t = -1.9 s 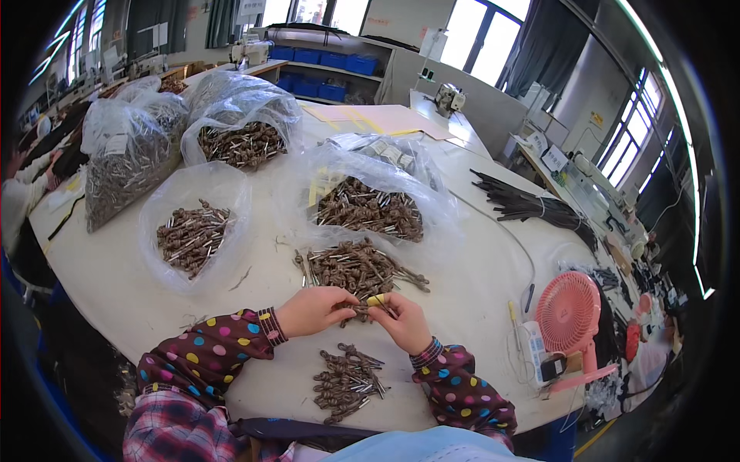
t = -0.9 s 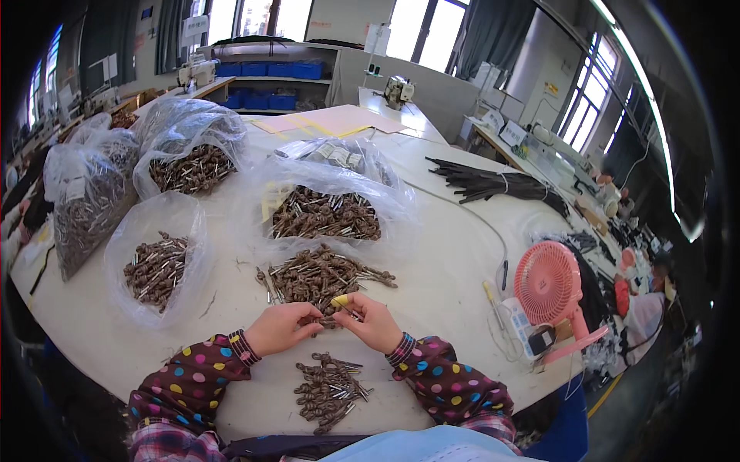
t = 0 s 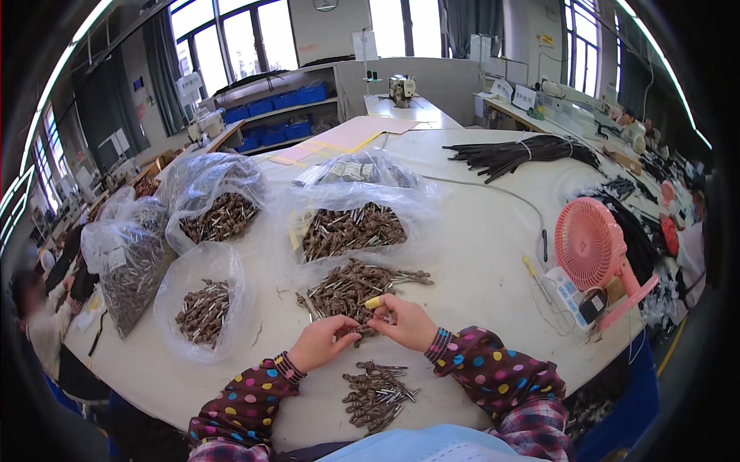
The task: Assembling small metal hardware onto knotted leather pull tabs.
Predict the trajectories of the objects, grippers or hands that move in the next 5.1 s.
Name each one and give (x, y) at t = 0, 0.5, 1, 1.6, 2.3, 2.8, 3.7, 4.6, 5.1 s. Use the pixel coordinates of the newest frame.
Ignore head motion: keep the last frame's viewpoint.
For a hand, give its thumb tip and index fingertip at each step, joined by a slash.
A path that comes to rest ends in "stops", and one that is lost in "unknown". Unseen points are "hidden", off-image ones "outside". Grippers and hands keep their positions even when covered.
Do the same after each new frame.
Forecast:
small metal thread snips: (382, 315) (391, 314) (386, 328) (379, 323) (368, 331) (366, 333) (380, 325) (377, 321) (365, 328)
right hand: (371, 325)/(373, 306) (377, 320)/(379, 300) (374, 334)/(379, 325) (367, 330)/(380, 310) (367, 337)/(380, 330) (366, 341)/(380, 332) (375, 328)/(377, 316) (369, 326)/(380, 307) (366, 338)/(380, 329)

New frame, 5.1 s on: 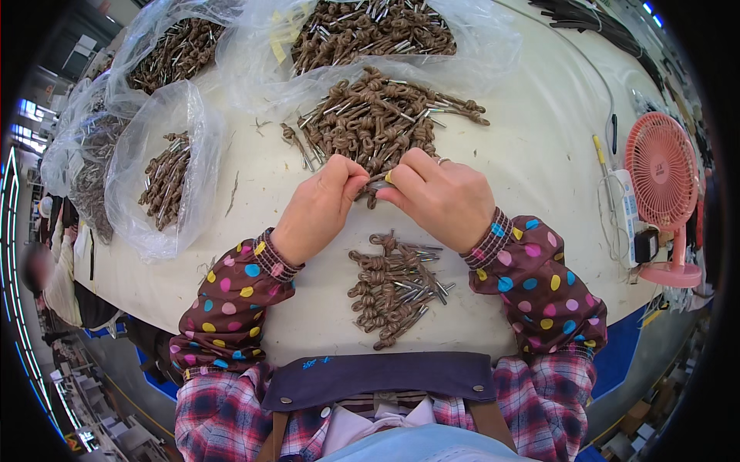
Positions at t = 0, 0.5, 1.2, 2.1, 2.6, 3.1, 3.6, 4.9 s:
small metal thread snips: (385, 181) (410, 168) (426, 201) (412, 177) (399, 179) (390, 188) (404, 183) (407, 188)
brown knotted pull tab: hidden hidden (361, 187) (379, 179) (373, 186) (373, 191) (381, 188) (377, 193)
left hand: (362, 181)/(352, 174) (362, 181)/(358, 172) (359, 192)/(355, 181) (370, 185)/(368, 167) (363, 173)/(361, 182) stops
right hand: (386, 197)/(409, 186) (395, 177)/(417, 152) (410, 207)/(421, 195) (401, 181)/(407, 169) (393, 193)/(415, 172) (391, 199)/(414, 191) (397, 188)/(408, 174) (394, 200)/(405, 176)

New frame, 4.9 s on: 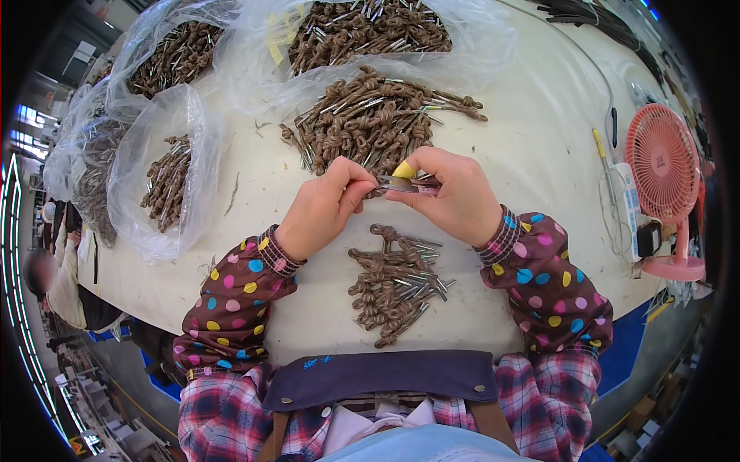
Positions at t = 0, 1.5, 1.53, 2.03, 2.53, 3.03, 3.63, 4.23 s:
small metal thread snips: (405, 185) (411, 179) (410, 181) (416, 252) (438, 149) (431, 170) (420, 173) (400, 181)
brown knotted pull tab: (376, 191) (378, 193) (379, 194) (388, 261) hidden hidden hidden hidden
brown knotted pull tab: hidden hidden hidden (376, 171) (380, 154) (389, 166) (385, 176) (383, 184)
left hand: (369, 188)/(363, 180) (369, 189)/(364, 182) (369, 189)/(364, 182) (385, 184)/(375, 154) (370, 164)/(366, 149) (380, 171)/(379, 156) (374, 167)/(372, 170) (378, 170)/(374, 176)
right hand: (392, 197)/(403, 173) (399, 197)/(416, 173) (399, 199)/(415, 174) (401, 277)/(412, 246) (420, 155)/(428, 134) (409, 174)/(415, 166) (406, 174)/(413, 164) (400, 190)/(426, 184)

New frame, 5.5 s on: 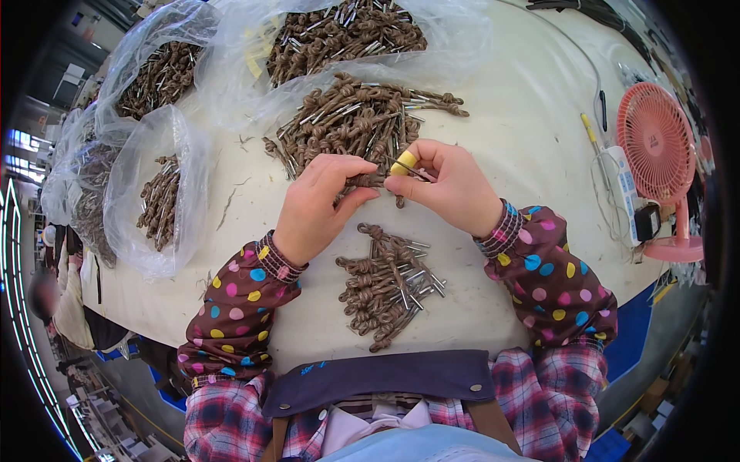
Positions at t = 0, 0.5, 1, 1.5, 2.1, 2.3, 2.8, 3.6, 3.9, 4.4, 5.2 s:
small metal thread snips: (414, 172) (404, 181) (393, 184) (388, 188) (405, 178) (406, 183) (409, 184) (407, 172) (406, 179) (414, 180) (386, 183)
brown knotted pull tab: (368, 181) (373, 188) (373, 187) (374, 191) (374, 185) (375, 185) (361, 190) (412, 249) stops
left hand: (371, 192)/(369, 170) (366, 182)/(367, 181) (364, 177)/(367, 178) (366, 180)/(370, 181) (362, 174)/(364, 176) (359, 172)/(364, 173) (310, 162)/(307, 158) (357, 191)/(360, 177) (352, 182)/(354, 176) (318, 149)/(323, 152) (354, 172)/(354, 180)
right hand: (388, 186)/(398, 181) (393, 188)/(405, 176) (390, 196)/(412, 178) (387, 197)/(402, 183) (388, 192)/(411, 170) (389, 198)/(405, 178) (401, 196)/(410, 179) (402, 179)/(397, 160) (402, 182)/(396, 166) (419, 179)/(408, 165) (384, 196)/(407, 178)

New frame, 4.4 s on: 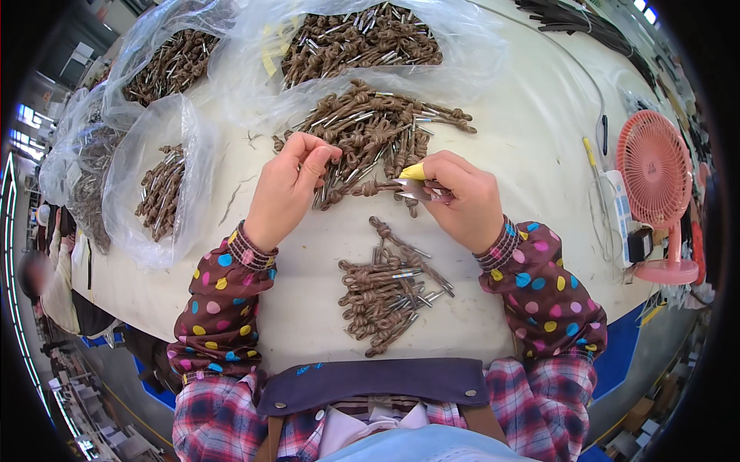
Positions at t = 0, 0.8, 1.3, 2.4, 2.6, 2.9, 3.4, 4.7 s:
small metal thread snips: (421, 191) (393, 191) (388, 192) (411, 185) (410, 190) (403, 186) (389, 193) (394, 239)
brown knotted pull tab: (365, 188) (368, 194) (370, 197) (379, 187) (373, 191) (373, 190) (375, 195) (429, 281)
left hand: (329, 153)/(332, 156) (362, 179)/(360, 186) (367, 183)/(362, 189) (369, 190)/(368, 182) (365, 183)/(361, 180) (363, 181)/(359, 178) (367, 185)/(363, 180) (333, 203)/(334, 183)
right hand: (425, 190)/(416, 175) (390, 204)/(414, 188) (387, 203)/(414, 196) (392, 195)/(407, 182) (394, 199)/(407, 178) (392, 199)/(418, 178) (385, 203)/(413, 193) (388, 257)/(383, 237)

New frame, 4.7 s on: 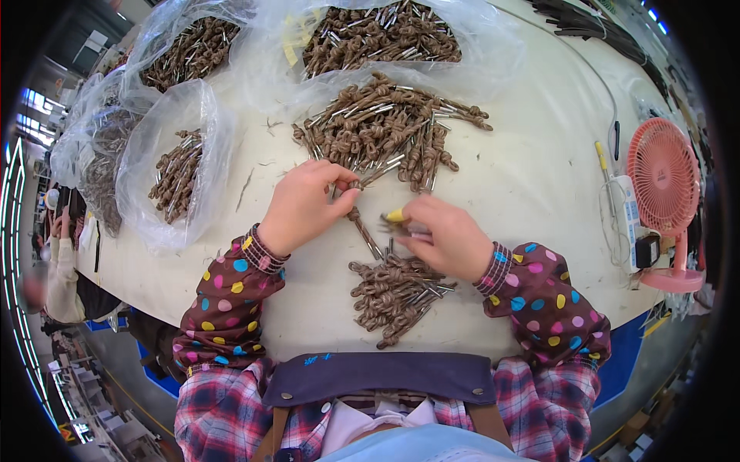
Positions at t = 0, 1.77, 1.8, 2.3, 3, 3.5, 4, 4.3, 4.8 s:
small metal thread snips: (407, 231) (406, 196) (405, 196) (426, 182) (426, 198) (410, 197) (411, 195) (422, 201) (431, 190)
brown knotted pull tab: (358, 185) (388, 197) (387, 197) (397, 192) (390, 196) (391, 198) (392, 196) (388, 192) (392, 185)
left hand: (348, 193)/(350, 174) (386, 184)/(382, 188) (385, 184)/(381, 188) (384, 185)/(383, 176) (383, 190)/(382, 186) (385, 191)/(385, 185) (385, 189)/(384, 184) (378, 183)/(373, 177) (381, 196)/(390, 173)
right hand: (400, 248)/(397, 228) (406, 204)/(428, 197) (406, 204)/(428, 197) (418, 189)/(430, 178) (410, 201)/(422, 176) (407, 206)/(432, 196) (412, 201)/(432, 189) (413, 208)/(427, 187) (416, 197)/(427, 183)

